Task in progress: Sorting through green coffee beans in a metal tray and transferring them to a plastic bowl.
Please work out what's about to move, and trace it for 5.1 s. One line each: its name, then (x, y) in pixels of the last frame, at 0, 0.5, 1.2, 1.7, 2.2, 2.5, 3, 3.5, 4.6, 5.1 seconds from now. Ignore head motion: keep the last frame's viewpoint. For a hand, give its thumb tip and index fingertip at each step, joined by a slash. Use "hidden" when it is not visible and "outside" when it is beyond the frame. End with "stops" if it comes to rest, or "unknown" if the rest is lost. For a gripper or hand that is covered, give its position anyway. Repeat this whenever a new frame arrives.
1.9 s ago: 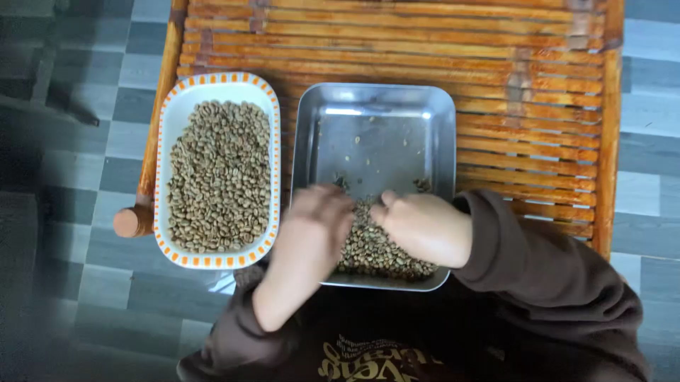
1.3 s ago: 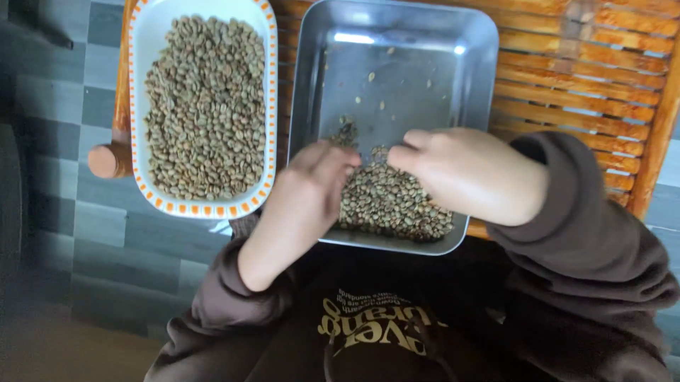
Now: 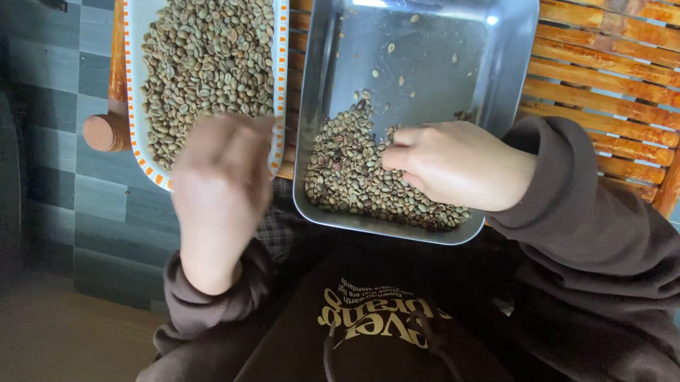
left hand: (260, 135)/(273, 120) (357, 180)/(358, 167) (343, 184)/(346, 172) (373, 158)/(401, 175) (175, 115)/(218, 80) (223, 121)/(216, 80) (381, 180)/(383, 159) (360, 163)/(369, 155) (286, 122)/(259, 157) (395, 196)/(413, 180)
right hand: (407, 168)/(404, 165) (412, 158)/(412, 154) (389, 188)/(389, 187) (443, 168)/(420, 170) (440, 208)/(410, 218) (451, 149)/(395, 160) (422, 152)/(425, 153) (435, 153)/(434, 162) (414, 167)/(408, 163) (474, 142)/(456, 155)

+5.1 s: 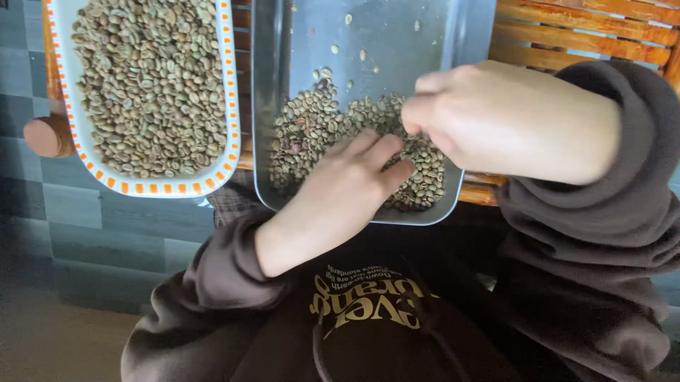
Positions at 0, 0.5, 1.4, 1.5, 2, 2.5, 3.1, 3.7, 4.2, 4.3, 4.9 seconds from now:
left hand: (384, 182)/(401, 164) (366, 156)/(358, 157) (406, 194)/(419, 181) (395, 189)/(408, 175) (381, 157)/(385, 156) (375, 169)/(396, 153) (367, 141)/(394, 123) (253, 134)/(266, 103) (357, 198)/(391, 159) (359, 203)/(399, 159) (184, 149)/(136, 97)
right hand: (465, 120)/(446, 135) (421, 190)/(424, 194) (441, 163)/(438, 166) (438, 170)/(446, 173) (442, 137)/(427, 140) (435, 127)/(408, 92) (430, 114)/(404, 107) (396, 135)/(382, 118) (418, 93)/(408, 77) (420, 90)/(411, 71) (346, 185)/(308, 158)

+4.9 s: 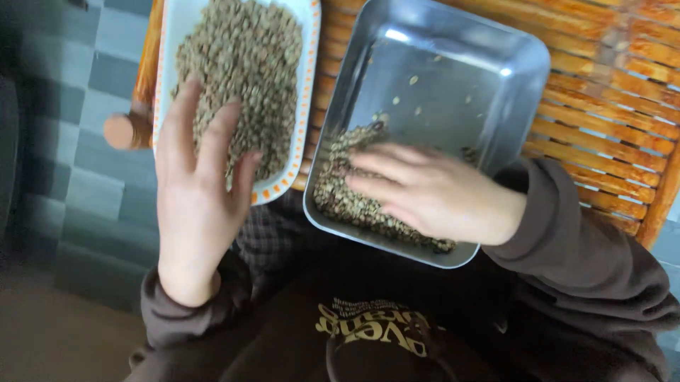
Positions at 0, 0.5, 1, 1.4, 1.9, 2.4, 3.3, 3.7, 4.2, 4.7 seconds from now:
left hand: (252, 154)/(234, 106) (355, 164)/(363, 147) (388, 165)/(391, 163) (272, 133)/(281, 112) (371, 172)/(378, 166) (388, 177)/(391, 171) (346, 141)/(365, 128) (353, 143)/(373, 125) (382, 141)/(421, 154) (267, 124)/(284, 106)
right hand: (378, 205)/(350, 177) (476, 193)/(449, 176) (441, 154)/(428, 138) (419, 169)/(410, 175) (421, 171)/(414, 173) (453, 146)/(458, 152) (427, 176)/(412, 176) (420, 169)/(415, 166) (422, 159)/(420, 152) (378, 215)/(345, 187)

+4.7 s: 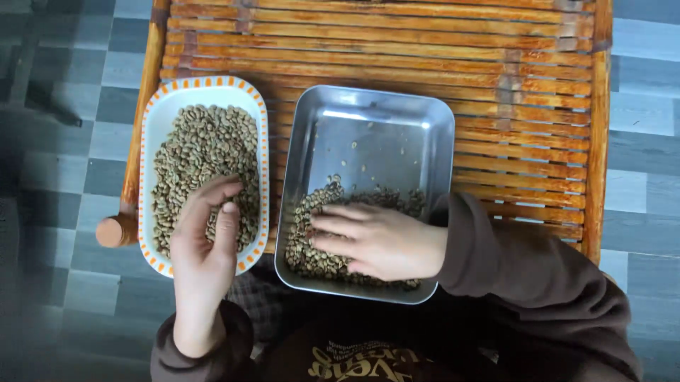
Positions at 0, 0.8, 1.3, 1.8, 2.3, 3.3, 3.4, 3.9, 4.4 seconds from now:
left hand: (230, 202)/(243, 185) (329, 236)/(339, 231) (331, 242)/(342, 240) (329, 221)/(335, 212) (283, 206)/(284, 205) (316, 228)/(318, 221) (317, 228)/(320, 220) (308, 225)/(319, 209) (239, 190)/(231, 174)
right hand: (348, 262)/(314, 241) (376, 239)/(365, 231) (390, 193)/(381, 195) (379, 184)/(365, 177) (365, 198)/(360, 195) (373, 191)/(363, 195) (374, 192)/(364, 195) (380, 225)/(387, 235) (398, 250)/(382, 242)

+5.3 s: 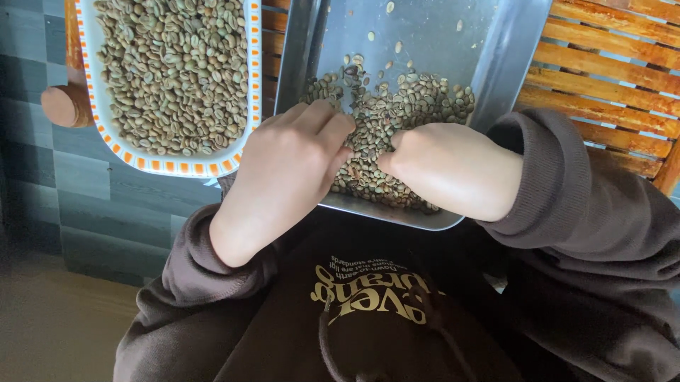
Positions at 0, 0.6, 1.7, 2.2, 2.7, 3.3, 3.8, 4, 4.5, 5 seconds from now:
left hand: (340, 151)/(341, 130) (378, 169)/(383, 166) (365, 144)/(362, 139) (415, 160)/(419, 156) (415, 155)/(421, 150) (388, 153)/(385, 137) (347, 140)/(344, 135) (347, 127)/(346, 129) (354, 132)/(382, 97) (357, 121)/(376, 90)
right hand: (419, 170)/(407, 168) (466, 120)/(450, 123) (427, 168)/(431, 169) (457, 122)/(453, 124) (437, 110)/(421, 102) (463, 110)/(450, 102) (464, 158)/(456, 158) (452, 154)/(453, 154) (461, 156)/(451, 151) (432, 154)/(440, 157)

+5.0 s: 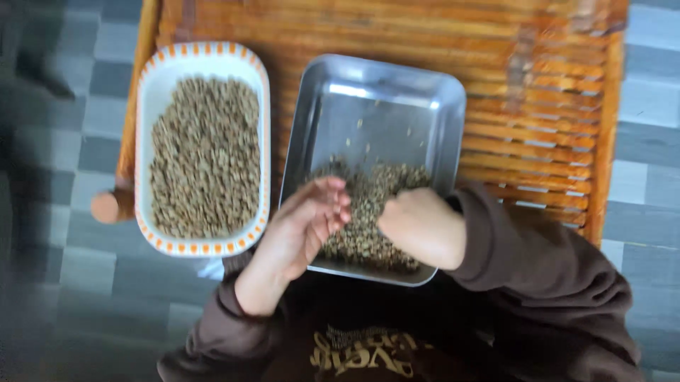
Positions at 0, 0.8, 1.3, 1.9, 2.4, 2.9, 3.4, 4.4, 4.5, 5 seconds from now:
left hand: (331, 204)/(344, 182) (353, 195)/(388, 187) (245, 203)/(259, 170) (400, 212)/(410, 175) (388, 205)/(390, 199) (290, 191)/(290, 189) (369, 221)/(378, 206) (363, 213)/(366, 209) (375, 211)/(379, 211) (406, 234)/(407, 232)
right hand: (397, 226)/(404, 228) (433, 199)/(435, 201) (450, 202)/(448, 186) (456, 202)/(445, 180) (440, 204)/(436, 181) (415, 215)/(408, 207) (420, 201)/(416, 204) (443, 206)/(420, 193) stops

